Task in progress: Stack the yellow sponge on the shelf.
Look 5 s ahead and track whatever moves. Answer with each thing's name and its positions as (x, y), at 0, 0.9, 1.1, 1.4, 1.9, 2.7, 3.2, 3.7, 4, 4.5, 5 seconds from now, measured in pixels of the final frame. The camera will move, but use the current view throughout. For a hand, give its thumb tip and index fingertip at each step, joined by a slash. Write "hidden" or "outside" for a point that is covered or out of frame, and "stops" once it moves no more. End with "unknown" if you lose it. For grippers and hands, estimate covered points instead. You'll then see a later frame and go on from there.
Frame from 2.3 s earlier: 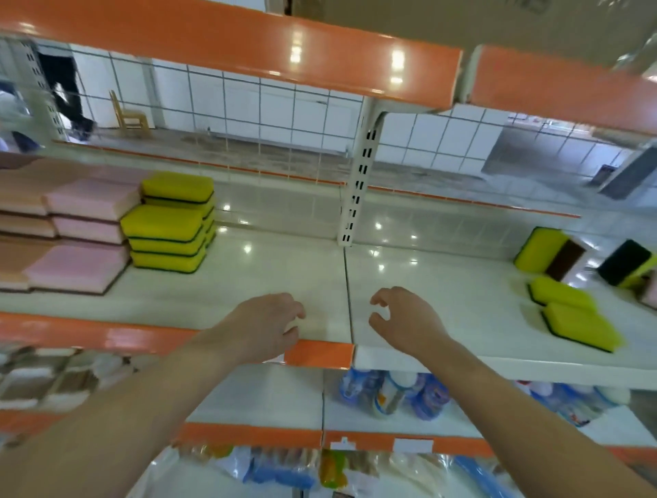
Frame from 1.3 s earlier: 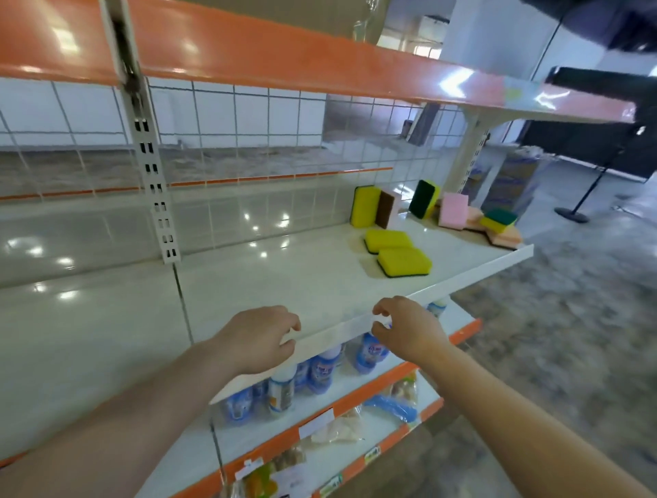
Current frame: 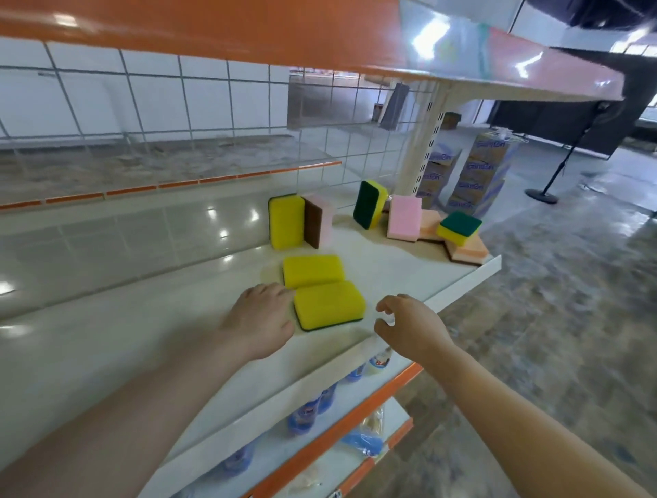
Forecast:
yellow sponge with green scouring pad: (328, 305) (305, 308) (284, 311) (256, 319) (247, 319) (189, 342) (45, 413) outside outside hidden hidden
yellow sponge with green scouring pad: (313, 270) (313, 270) (314, 271) (310, 272) (296, 287) (260, 299) (175, 333) outside outside outside outside
left hand: (294, 315)/(295, 292) (298, 326)/(287, 283) (281, 330)/(266, 282) (252, 339)/(232, 288) (250, 340)/(218, 298) (194, 363)/(151, 315) (56, 441)/outside outside unknown
right hand: (375, 312)/(374, 298) (348, 281)/(346, 253) (330, 283)/(325, 251) (318, 286)/(314, 258) (301, 302)/(301, 270) (265, 319)/(266, 271) (177, 358)/(180, 301) outside outside outside unknown

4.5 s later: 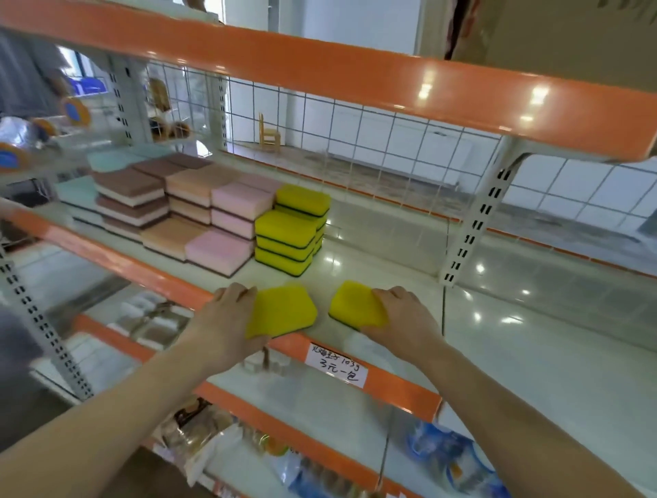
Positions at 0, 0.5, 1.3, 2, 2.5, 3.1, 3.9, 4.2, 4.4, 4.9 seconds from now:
yellow sponge with green scouring pad: (280, 310) (254, 276) (245, 263) (254, 268) (274, 273) (293, 290) (291, 289) (288, 290) (285, 287) (271, 277)
yellow sponge with green scouring pad: (358, 305) (321, 240) (282, 209) (284, 211) stops
left hand: (276, 328)/(261, 274) (253, 290)/(232, 244) (242, 274)/(238, 232) (243, 279)/(248, 239) (264, 278)/(272, 241) (283, 296)/(290, 258) (251, 274)/(247, 244) (243, 278)/(244, 248) (232, 279)/(239, 249) (226, 276)/(236, 246)
right hand: (359, 320)/(368, 284) (322, 253)/(332, 223) (280, 219)/(293, 196) (284, 219)/(291, 197) (291, 220)/(297, 197) (316, 235)/(320, 215) (308, 289)/(301, 273) (300, 298)/(294, 281) (292, 297)/(289, 278) (276, 291)/(275, 271)

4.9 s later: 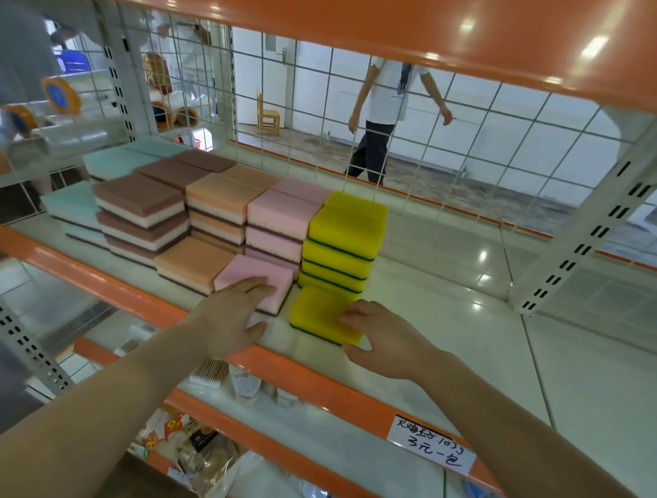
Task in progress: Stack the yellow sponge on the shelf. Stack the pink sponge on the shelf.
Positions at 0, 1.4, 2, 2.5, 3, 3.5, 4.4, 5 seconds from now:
left hand: (272, 316)/(280, 275) (316, 320)/(327, 280) (427, 373)/(441, 337) (577, 473)/(583, 419) outside outside outside outside
right hand: (339, 339)/(331, 308) (361, 340)/(355, 303) (493, 404)/(480, 361) outside outside outside outside outside

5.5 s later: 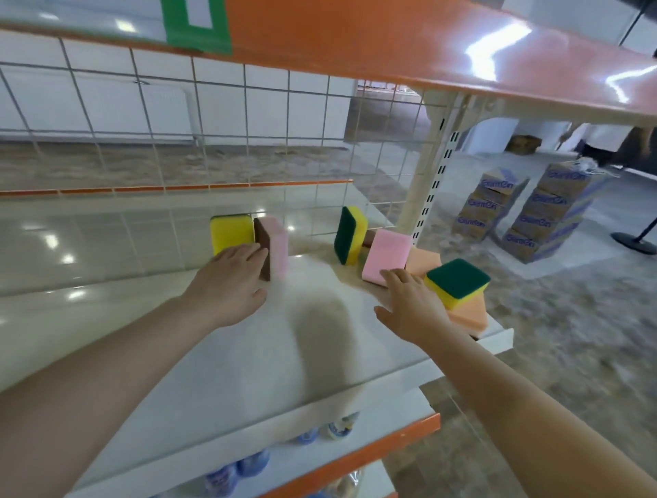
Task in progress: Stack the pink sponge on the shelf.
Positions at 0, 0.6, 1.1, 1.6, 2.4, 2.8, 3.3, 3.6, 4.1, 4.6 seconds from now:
pink sponge with brown scouring pad: (273, 247) (276, 248) (276, 248) (276, 248) (291, 254) (290, 269) (247, 309) (191, 333) (48, 381) outside
pink sponge with brown scouring pad: (386, 257) (384, 256) (381, 255) (377, 259) (355, 294) (347, 309) (317, 340) (282, 351) (168, 387) outside
left hand: (267, 282)/(268, 240) (286, 246)/(274, 205) (289, 249)/(270, 208) (290, 250)/(274, 212) (298, 262)/(293, 215) (300, 280)/(288, 227) (261, 332)/(241, 274) (206, 355)/(178, 283) (48, 422)/(1, 329) outside
right hand: (371, 299)/(378, 261) (374, 279)/(389, 235) (365, 275)/(395, 226) (367, 283)/(391, 230) (339, 316)/(361, 268) (336, 332)/(356, 288) (305, 372)/(322, 303) (271, 385)/(285, 303) (149, 437)/(172, 329) outside

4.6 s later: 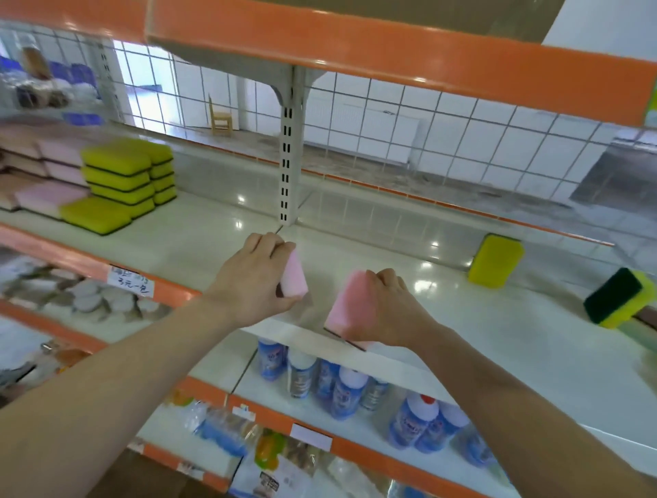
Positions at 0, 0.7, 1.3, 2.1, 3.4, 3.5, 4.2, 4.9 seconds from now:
pink sponge with brown scouring pad: (293, 275) (100, 268) (5, 248) outside outside outside outside outside
pink sponge with brown scouring pad: (352, 309) (188, 297) (107, 260) (49, 211) (26, 185) stops
left hand: (307, 294)/(296, 235) (120, 285)/(101, 223) (27, 259)/(2, 200) outside outside outside outside outside
right hand: (345, 324)/(361, 300) (176, 319)/(200, 292) (95, 285)/(115, 229) (40, 229)/(58, 179) (5, 191)/(55, 164) (6, 192)/(57, 166) (16, 210)/(44, 170) (25, 204)/(29, 167)

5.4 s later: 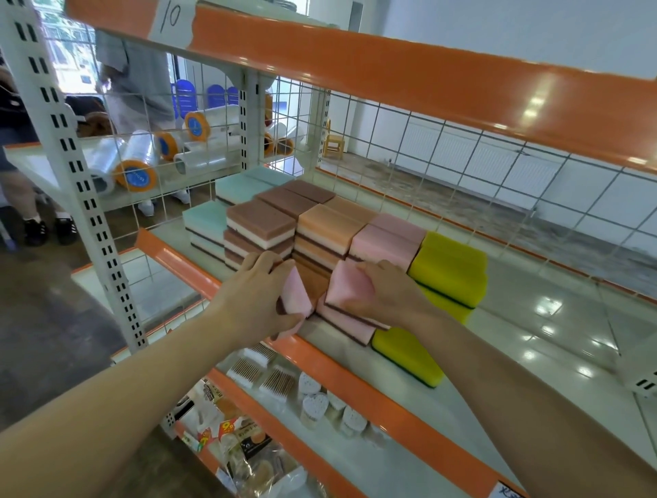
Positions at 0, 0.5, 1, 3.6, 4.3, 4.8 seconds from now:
pink sponge with brown scouring pad: (295, 293) (290, 289) (289, 291) (368, 268) (361, 270) (367, 270)
left hand: (308, 311)/(297, 247) (301, 308)/(292, 244) (301, 309)/(289, 245) (338, 288)/(340, 247) (330, 290)/(347, 254) (340, 289)/(356, 256)
right hand: (337, 302)/(355, 260) (329, 291)/(353, 257) (330, 290)/(350, 260) (371, 288)/(386, 249) (355, 285)/(376, 253) (366, 290)/(382, 257)

